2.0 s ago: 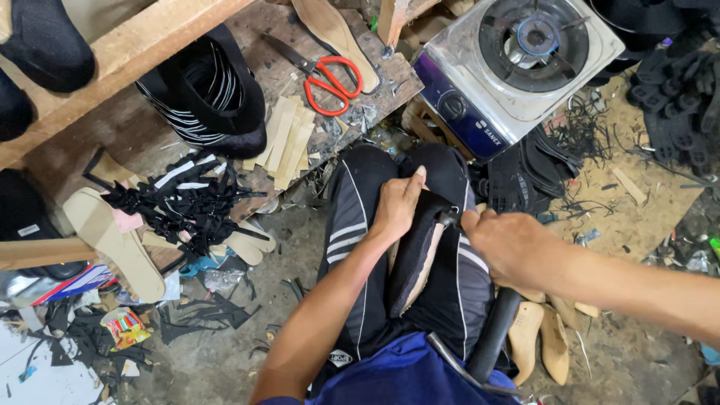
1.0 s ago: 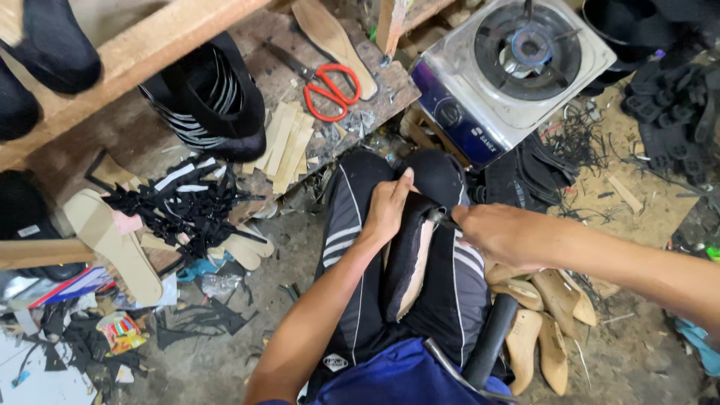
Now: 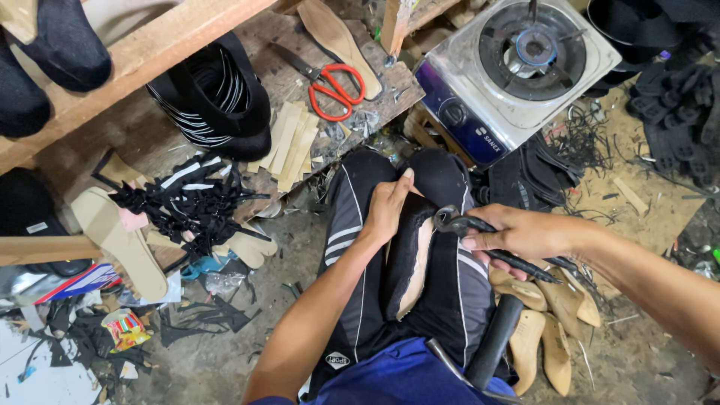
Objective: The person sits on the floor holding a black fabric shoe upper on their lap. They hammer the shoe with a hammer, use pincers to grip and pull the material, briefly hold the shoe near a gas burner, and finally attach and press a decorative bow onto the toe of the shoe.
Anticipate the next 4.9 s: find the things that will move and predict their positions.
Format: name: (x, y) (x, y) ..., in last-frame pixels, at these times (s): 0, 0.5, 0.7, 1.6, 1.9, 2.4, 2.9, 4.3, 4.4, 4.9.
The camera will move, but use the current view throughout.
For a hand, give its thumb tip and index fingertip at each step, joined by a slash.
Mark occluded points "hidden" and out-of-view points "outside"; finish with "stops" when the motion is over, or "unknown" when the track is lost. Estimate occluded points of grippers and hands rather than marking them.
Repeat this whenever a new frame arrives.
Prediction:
black shoe on wooden last: (409, 256) (402, 218) (398, 192) (385, 202) (387, 207) (370, 213) (367, 215) (364, 212) stops
black metal pincers: (491, 242) (443, 238) (430, 236) (422, 245) (419, 249) (396, 251) (386, 252) (390, 248) (389, 246) (380, 248)
left hand: (409, 174)/(421, 202) (382, 148)/(407, 176) (367, 129)/(399, 170) (350, 129)/(379, 180) (352, 132)/(379, 183) (327, 142)/(348, 188) (313, 148)/(338, 195) (306, 150)/(331, 192) (306, 148)/(331, 191) (297, 151)/(327, 190)
right hand: (467, 242)/(476, 248) (436, 261)/(455, 249) (434, 258)/(447, 241) (419, 271)/(446, 266) (417, 278)/(444, 274) (394, 275)/(407, 262) (378, 268)/(401, 260) (382, 269)/(394, 256) (378, 267)/(386, 247) (383, 274)/(403, 264)

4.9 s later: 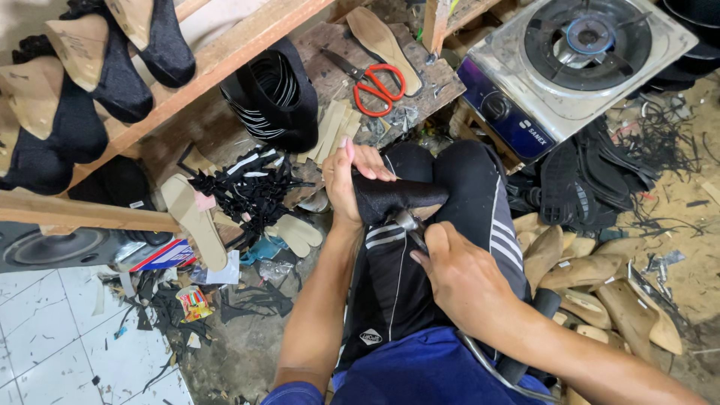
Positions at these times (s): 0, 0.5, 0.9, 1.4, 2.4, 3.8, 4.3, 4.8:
black shoe on wooden last: (396, 198) (393, 211) (395, 213) (392, 214) (380, 202) (457, 189) (449, 187) (449, 187)
black metal pincers: (414, 233) (403, 243) (407, 246) (411, 249) (400, 326) (416, 337) stops
black-handled cobbler's hammer: (521, 351) (521, 351) (521, 351) (521, 351) (521, 351) (458, 212) (511, 235) (463, 206)
left hand: (340, 140)/(366, 176) (338, 158)/(359, 194) (342, 161)/(363, 198) (333, 164)/(354, 200) (301, 155)/(322, 181) (373, 146)/(392, 164) stops
right hand: (416, 256)/(435, 247) (418, 268)/(425, 255) (414, 277)/(429, 267) (408, 274)/(424, 261) (411, 342)/(422, 323) (453, 224)/(455, 227) (460, 227)/(460, 229) (457, 229)/(461, 231)

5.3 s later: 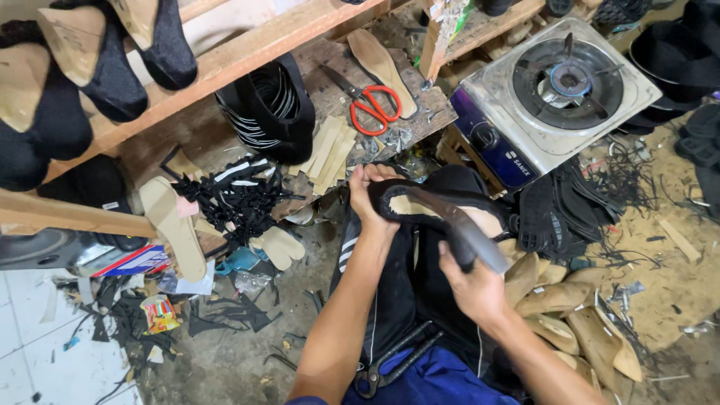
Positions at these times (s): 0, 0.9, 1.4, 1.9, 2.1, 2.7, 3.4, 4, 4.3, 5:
black shoe on wooden last: (436, 209) (431, 234) (475, 200) (465, 207) (464, 211) (429, 251) (430, 246) (430, 250) (432, 248) (428, 244)
black-handled cobbler's hammer: (459, 236) (492, 228) (592, 236) (544, 243) (547, 274) (512, 245) (534, 229) (512, 242) (598, 275) (529, 234)
left hand: (357, 166)/(376, 183) (387, 147)/(416, 161) (484, 229)/(489, 164) (473, 231)/(482, 178) (470, 228)/(477, 175) (469, 230)/(468, 187) (471, 223)/(471, 181) (475, 228)/(474, 185) (474, 226)/(472, 183) (469, 228)/(470, 185)
right hand: (443, 250)/(453, 244) (441, 256)/(462, 235) (530, 251)/(544, 250) (515, 265)/(522, 260) (503, 272)/(510, 263) (497, 272)/(506, 264) (503, 245)/(508, 238) (501, 260)/(508, 252) (517, 256)/(522, 246) (505, 256)/(509, 266)

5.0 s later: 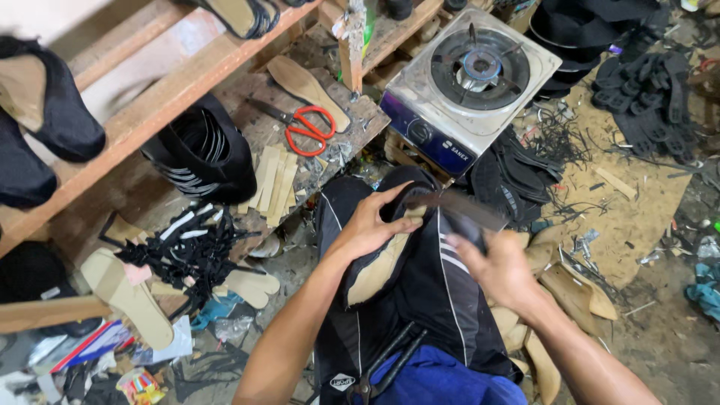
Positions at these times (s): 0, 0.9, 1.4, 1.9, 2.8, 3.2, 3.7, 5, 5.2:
black shoe on wooden last: (385, 247) (384, 257) (384, 250) (401, 202) (405, 199) (374, 220) (371, 196) (319, 238) (330, 243)
black-handled cobbler's hammer: (464, 218) (447, 227) (466, 259) (474, 225) (487, 206) (472, 219) (509, 243) (558, 242) (400, 250)
left hand: (418, 223)/(411, 182) (418, 228)/(408, 181) (416, 230)/(406, 185) (408, 220)/(408, 169) (410, 220)/(409, 170) (408, 209)/(400, 155) (399, 221)/(381, 166) (239, 224)/(259, 213) (265, 229)/(287, 222)
right hand: (455, 242)/(463, 250) (454, 244)/(462, 240) (445, 257)/(455, 241) (470, 245)/(480, 235) (477, 213)/(468, 231) (465, 221)/(452, 239) (502, 252)/(495, 254) (558, 255)/(515, 237) (416, 250)/(402, 284)

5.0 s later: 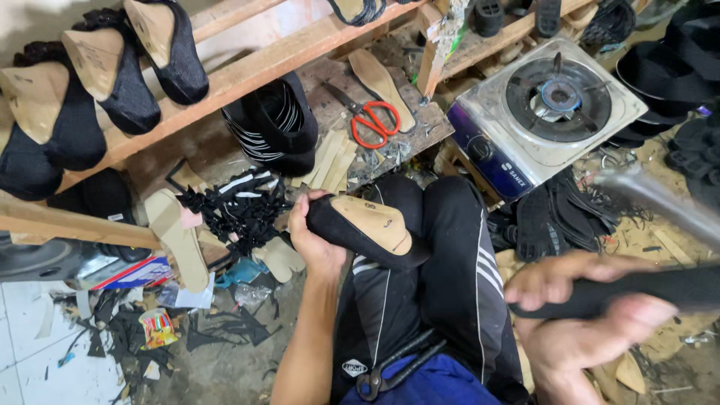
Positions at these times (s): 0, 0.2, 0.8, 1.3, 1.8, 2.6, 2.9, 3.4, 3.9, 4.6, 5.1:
black shoe on wooden last: (367, 230) (378, 236) (416, 238) (422, 231) (395, 185) (411, 222) (411, 226) (390, 213) (377, 221) (385, 234) (386, 227)
black metal pincers: (399, 363) (399, 363) (399, 363) (379, 380) (435, 295) (422, 367) (422, 367) (422, 367) (472, 308) (539, 154) (532, 158)
black-handled cobbler's hammer: (652, 276) (491, 244) (496, 385) (510, 362) stops
left hand: (298, 198)/(317, 193) (322, 207)/(343, 207) (346, 218)/(351, 207) (460, 249)/(459, 213) (401, 177)/(386, 153) (371, 191)/(406, 169) (353, 184)/(424, 174) (390, 214)/(382, 189) (369, 215)/(374, 203) (371, 229)/(378, 217) (378, 222)/(378, 210)
right hand: (627, 298)/(579, 271) (468, 261)/(443, 292) (499, 358)/(510, 350) (400, 398)/(401, 377) (422, 297)/(418, 290) (481, 284)/(436, 263) (423, 304)/(441, 255) (409, 325)/(435, 262) (455, 344)/(458, 293) (531, 173)/(538, 139) (502, 185)/(508, 159)

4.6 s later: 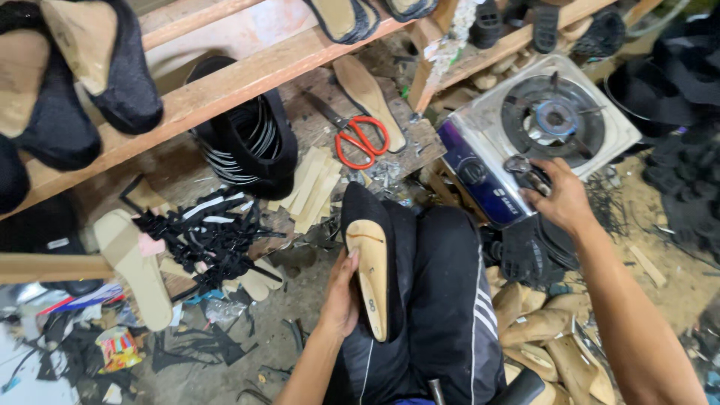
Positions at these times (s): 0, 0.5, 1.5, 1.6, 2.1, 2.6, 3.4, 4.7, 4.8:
black shoe on wooden last: (369, 261) (367, 258) (371, 357) (372, 356) (367, 378) stops
black decorative bow: hidden hidden hidden (168, 205) (145, 183) (232, 189) (307, 170) (385, 291) (381, 290)
left hand: (354, 254)/(362, 237) (362, 248)/(362, 230) (207, 195)/(182, 168) (206, 194)/(197, 177) (141, 178)/(151, 164) (227, 190)/(224, 170) (242, 204)/(213, 175) (363, 288)/(359, 268) (351, 288)/(353, 276)
right hand: (521, 193)/(530, 158) (493, 210)/(501, 183) (406, 344)/(424, 292) (411, 342)/(428, 292) (431, 293)/(428, 263) (241, 208)/(235, 168) (313, 175)/(312, 171) (406, 300)/(402, 292) (411, 298)/(410, 295)

